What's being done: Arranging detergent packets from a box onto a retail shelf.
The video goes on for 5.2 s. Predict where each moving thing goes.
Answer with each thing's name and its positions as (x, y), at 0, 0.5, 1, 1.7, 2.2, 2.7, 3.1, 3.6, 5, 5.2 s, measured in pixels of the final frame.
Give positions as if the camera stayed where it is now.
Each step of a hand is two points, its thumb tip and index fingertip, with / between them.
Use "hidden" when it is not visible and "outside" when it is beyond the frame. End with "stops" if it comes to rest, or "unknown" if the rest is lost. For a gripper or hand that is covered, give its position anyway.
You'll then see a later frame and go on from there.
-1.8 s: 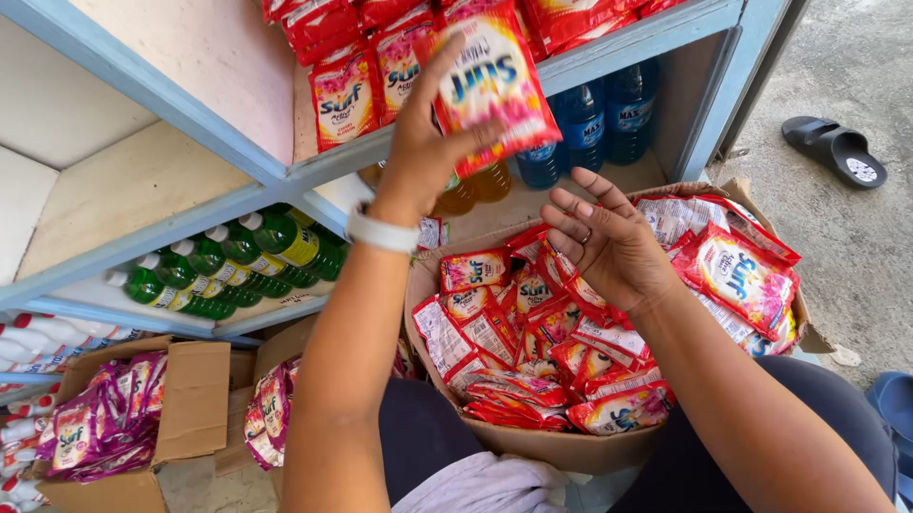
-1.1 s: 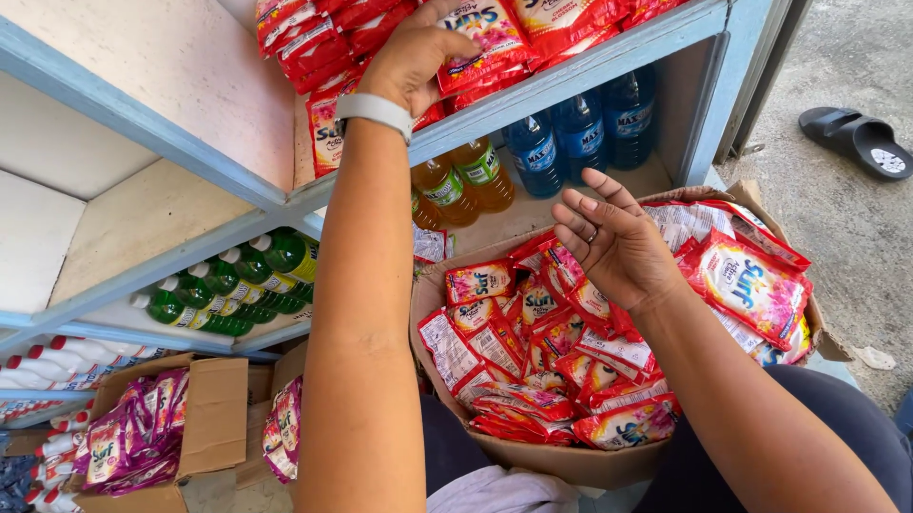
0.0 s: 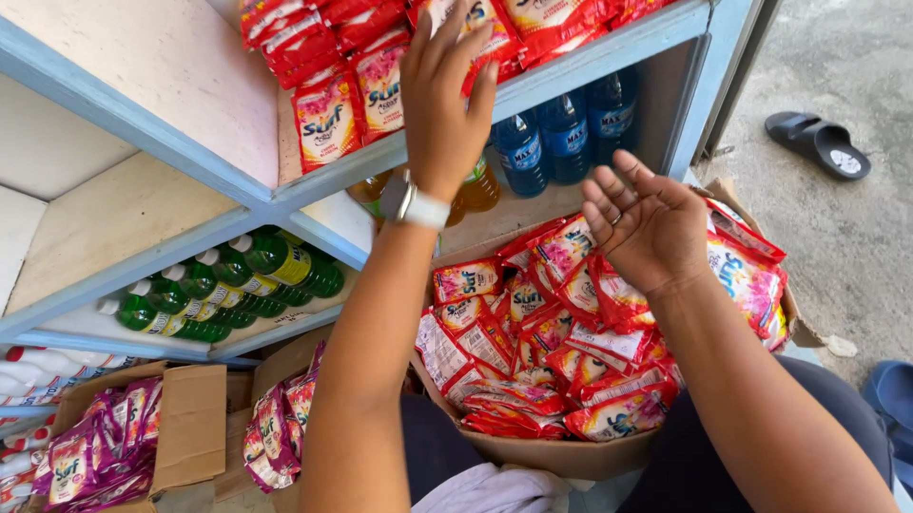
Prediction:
red Surf detergent packet bundle: hidden hidden (571, 358) (490, 262) (454, 248) (503, 260) (500, 255) (502, 261) (488, 228) (496, 212)
left hand: (491, 66)/(487, 26) (571, 363)/(576, 334) (571, 345)/(558, 337) (458, 252)/(460, 254) (424, 236)/(424, 242) (481, 248)/(465, 214) (472, 249)/(465, 228) (473, 249)/(466, 242) (494, 253)/(491, 231) (496, 251)/(482, 229)
right hand: (645, 173)/(619, 154) (593, 212)/(580, 204) (596, 206)/(583, 198) (546, 256)/(535, 258) (522, 285)/(497, 279) (551, 242)/(554, 245) (547, 245)/(551, 231) (549, 241)/(554, 237) (563, 244)/(554, 262) (551, 275)/(534, 303)

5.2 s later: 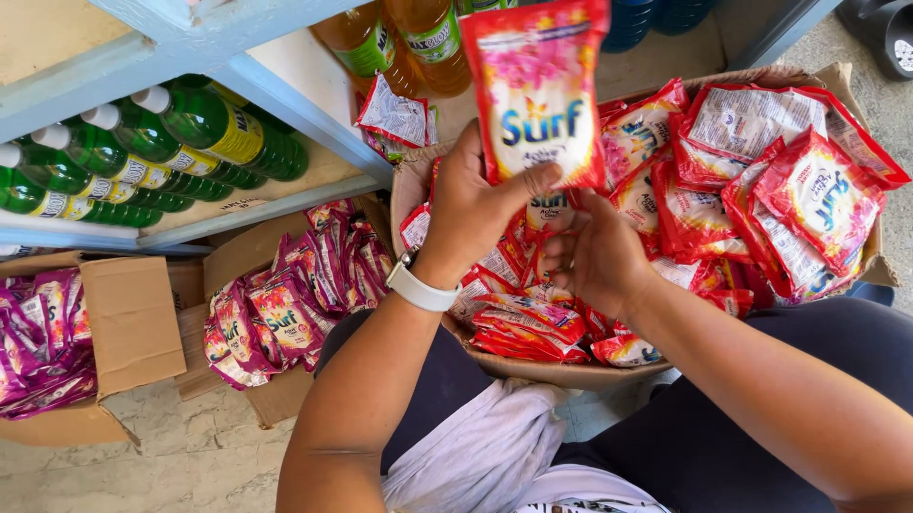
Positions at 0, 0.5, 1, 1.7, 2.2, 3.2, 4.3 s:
red Surf detergent packet bundle: (539, 103) (616, 160) (612, 139) (555, 167) (555, 197) (549, 218) (553, 208)
left hand: (553, 166)/(530, 128) (589, 219)/(564, 154) (571, 167)/(518, 116) (538, 169)/(509, 100) (544, 158)/(530, 126) (540, 165)/(537, 155) (549, 174)/(564, 147)
right hand: (585, 196)/(559, 229) (678, 106)/(611, 100) (661, 125)/(635, 110) (556, 229)/(553, 175) (555, 211)/(544, 186) (551, 218)/(545, 210) (554, 210)/(547, 200)

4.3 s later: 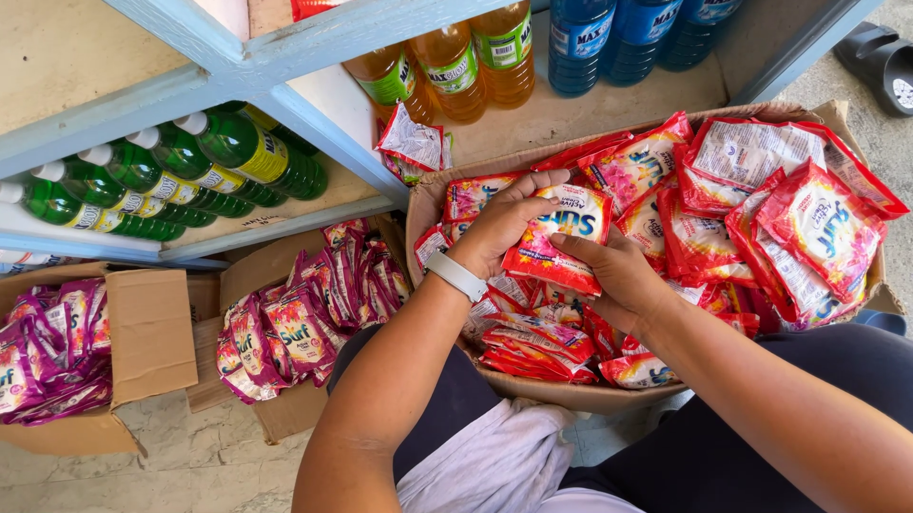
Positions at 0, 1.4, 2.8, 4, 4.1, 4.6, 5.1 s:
red Surf detergent packet bundle: (559, 235) (586, 241) (562, 153) outside outside outside outside
left hand: (556, 203)/(570, 178) (563, 255)/(560, 153) (569, 177)/(564, 102) outside outside outside (563, 192)/(567, 164)
right hand: (561, 237)/(554, 227) (597, 249)/(577, 192) (602, 136)/(616, 99) outside outside outside (669, 164)/(664, 130)

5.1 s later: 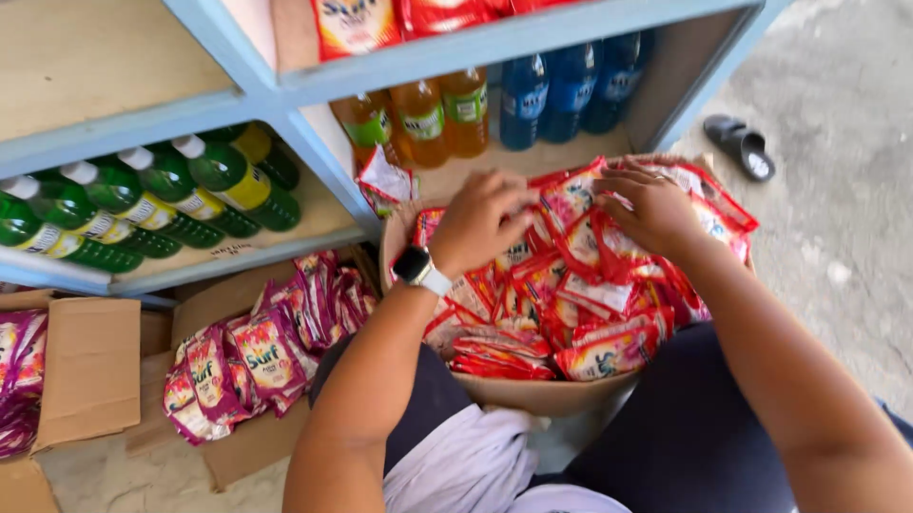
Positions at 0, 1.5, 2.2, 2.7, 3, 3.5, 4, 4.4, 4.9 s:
red Surf detergent packet bundle: hidden (541, 237) (576, 245) (562, 232) (559, 230) (555, 231) (593, 230) (545, 191) (578, 215)
left hand: (529, 220)/(532, 199) (515, 194)/(504, 206) (567, 229)/(532, 203) (546, 210)/(545, 190) (547, 209)/(547, 193) (550, 209)/(539, 200) (568, 266)/(548, 250) (530, 200)/(523, 181) (515, 194)/(508, 157)
right hand: (603, 204)/(596, 181) (576, 299)/(552, 266) (580, 245)/(569, 224) (606, 224)/(600, 198) (589, 221)/(592, 201) (592, 213)/(598, 205) (647, 182)/(647, 190) (630, 191)/(545, 218) (593, 217)/(574, 209)

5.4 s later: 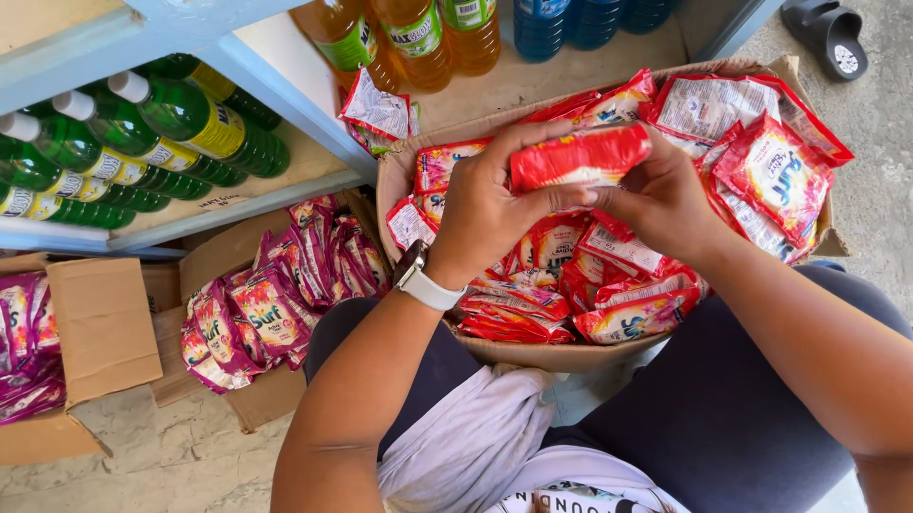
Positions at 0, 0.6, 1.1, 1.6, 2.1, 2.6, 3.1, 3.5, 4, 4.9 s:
red Surf detergent packet bundle: (578, 160) (558, 189) (502, 153) (644, 123) (652, 132) (620, 181) (587, 177) (578, 171) (567, 145) (594, 159)
left hand: (588, 198)/(565, 126) (570, 226)/(543, 172) (503, 157)/(468, 136) (604, 185)/(594, 137) (585, 175)/(575, 174) (605, 195)/(599, 153) (566, 161)/(565, 154) (573, 173)/(573, 133) (567, 163)/(555, 111) (590, 207)/(594, 118)
right hand: (587, 192)/(590, 146) (571, 216)/(571, 176) (577, 192)/(566, 184) (669, 113)/(612, 113) (668, 112)/(642, 109) (621, 180)/(617, 154) (635, 138)/(606, 145) (607, 174)/(616, 116) (603, 185)/(601, 146) (642, 147)/(641, 123)

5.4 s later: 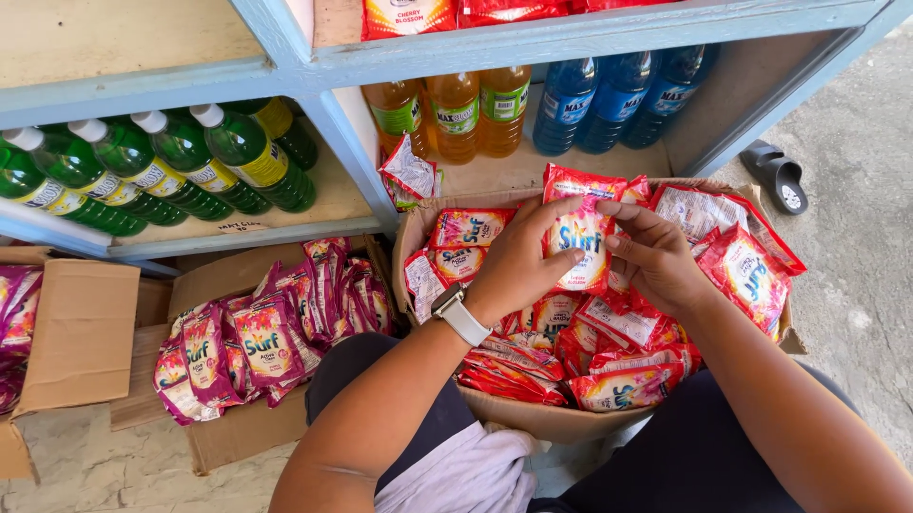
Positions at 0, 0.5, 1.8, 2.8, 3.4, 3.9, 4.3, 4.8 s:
red Surf detergent packet bundle: (585, 228) (594, 213) outside outside (400, 3) stops
left hand: (579, 255)/(579, 197) (586, 242)/(583, 180) (429, 128)/(372, 55) (422, 132)/(365, 59) (458, 142)/(442, 84) (572, 289)/(570, 267) (538, 300)/(522, 275) (580, 305)/(564, 298)
right hand: (610, 239)/(598, 207) (628, 225)/(623, 183) outside (363, 3)/outside (430, 125)/outside (599, 258)/(585, 210) (606, 254)/(597, 215) (595, 267)/(584, 238)

